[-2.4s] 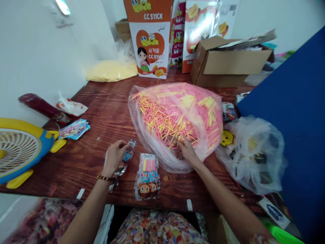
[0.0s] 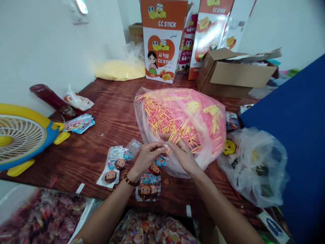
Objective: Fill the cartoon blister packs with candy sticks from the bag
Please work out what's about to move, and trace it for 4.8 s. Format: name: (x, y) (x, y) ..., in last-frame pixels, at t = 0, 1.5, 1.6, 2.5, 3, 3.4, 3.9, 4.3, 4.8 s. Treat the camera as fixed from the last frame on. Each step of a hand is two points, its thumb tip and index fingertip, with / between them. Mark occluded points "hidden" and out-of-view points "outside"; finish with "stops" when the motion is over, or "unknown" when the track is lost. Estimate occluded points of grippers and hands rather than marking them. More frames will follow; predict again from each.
cartoon monkey blister pack: (159, 161) (149, 176) (149, 175) (151, 176) stops
cartoon monkey blister pack: (127, 155) (127, 155) (128, 155) (133, 153) (132, 155) (134, 157) (138, 158) (141, 160) (148, 163)
small bunch of pink and yellow candy sticks: (167, 144) (149, 167) (149, 167) (153, 166) stops
left hand: (166, 148)/(166, 150) (134, 152)/(134, 149) (131, 149)/(129, 144) (134, 144)/(133, 144) (133, 146)/(130, 146) (135, 147)/(133, 147) (139, 148)/(136, 148) (142, 148)/(138, 148) (149, 150)/(145, 152)
right hand: (169, 140)/(166, 133) (156, 161)/(155, 162) (158, 159)/(156, 160) (185, 138)/(181, 137) (184, 136)/(180, 136) (180, 133)/(182, 134) (183, 141)/(183, 139) (183, 142)/(182, 142) (183, 138)/(183, 141)

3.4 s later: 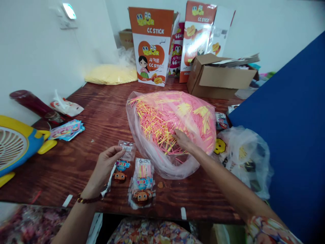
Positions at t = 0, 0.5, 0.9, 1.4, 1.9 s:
cartoon monkey blister pack: (123, 163) (128, 163) (130, 165) (137, 167) (134, 169)
left hand: (126, 152)/(124, 152) (130, 153)/(127, 153) (133, 153)/(129, 152) (140, 155)/(137, 156) (138, 156)/(136, 156)
right hand: (172, 135)/(175, 136) (175, 142)/(176, 141) (176, 144)/(174, 144) (176, 140)/(176, 143) (175, 143)/(171, 143)

